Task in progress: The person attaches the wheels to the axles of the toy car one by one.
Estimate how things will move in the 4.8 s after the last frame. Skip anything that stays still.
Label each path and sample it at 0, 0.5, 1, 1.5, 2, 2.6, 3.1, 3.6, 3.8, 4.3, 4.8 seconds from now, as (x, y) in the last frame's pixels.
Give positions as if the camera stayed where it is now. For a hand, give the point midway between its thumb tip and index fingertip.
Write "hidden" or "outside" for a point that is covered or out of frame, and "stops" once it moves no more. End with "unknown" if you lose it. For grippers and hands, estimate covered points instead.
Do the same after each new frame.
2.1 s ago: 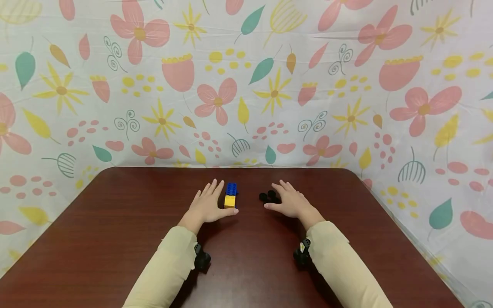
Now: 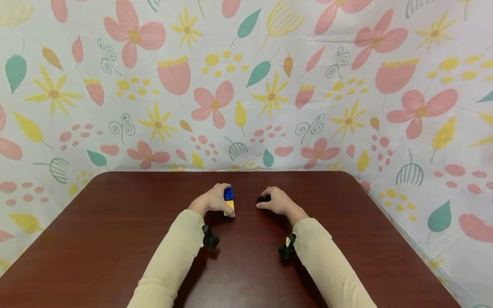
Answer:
blue and yellow toy car: (229, 202) (227, 200) (230, 201) (231, 205) (233, 207) (234, 208) (236, 208) (237, 208) (237, 207) (239, 208) (237, 204)
black toy wheel: (261, 200) (261, 200) (261, 200) (261, 200) (262, 197) (266, 194) (266, 193) (262, 194) (256, 194) (252, 198) (247, 199)
right hand: (268, 200) (267, 200) (268, 200) (267, 200) (268, 198) (271, 193) (270, 194) (269, 195) (266, 195) (262, 201) (255, 199)

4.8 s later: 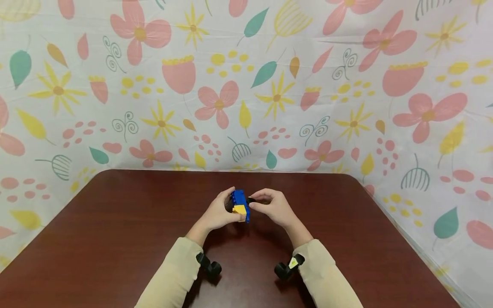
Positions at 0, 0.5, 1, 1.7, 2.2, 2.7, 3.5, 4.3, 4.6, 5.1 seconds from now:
black toy wheel: (251, 200) (247, 203) (248, 205) (251, 206) (253, 207) (253, 207) (252, 208) (249, 209) stops

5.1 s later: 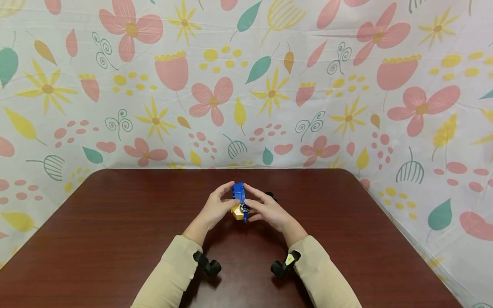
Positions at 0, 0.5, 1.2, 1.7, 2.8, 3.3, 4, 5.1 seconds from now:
blue and yellow toy car: (239, 201) (237, 204) (238, 207) (238, 208) stops
right hand: (252, 192) (261, 193) (270, 195) (272, 200) (272, 204) (274, 198) (272, 197) (266, 194)

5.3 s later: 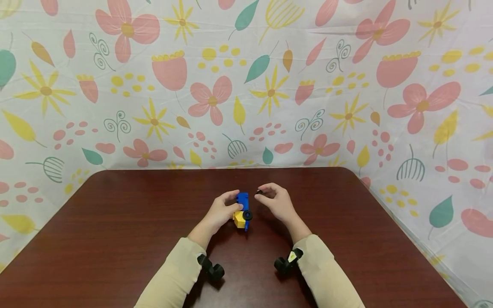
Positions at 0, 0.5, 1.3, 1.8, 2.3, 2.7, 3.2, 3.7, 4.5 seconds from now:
black toy wheel: (260, 192) (251, 193) (251, 193) (249, 193) (250, 191) (248, 195) (252, 194) stops

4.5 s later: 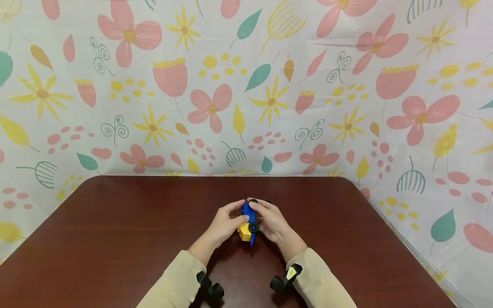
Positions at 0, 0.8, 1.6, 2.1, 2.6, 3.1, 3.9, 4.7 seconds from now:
blue and yellow toy car: (247, 223) (247, 221) (247, 220) (249, 221) (249, 220) (249, 219) (245, 214) (243, 216)
right hand: (256, 201) (259, 196) (259, 197) (260, 196) (260, 196) (259, 192) (259, 191) (255, 197)

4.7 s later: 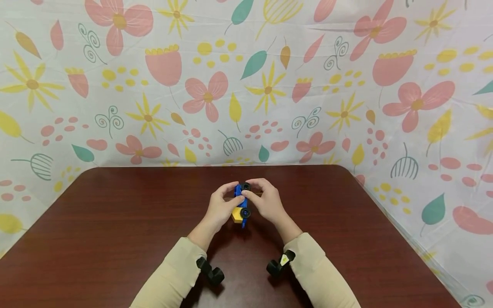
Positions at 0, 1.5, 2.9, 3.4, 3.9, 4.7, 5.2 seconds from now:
blue and yellow toy car: (240, 205) (244, 204) (243, 204) (242, 199) (241, 197) (237, 195) (238, 194)

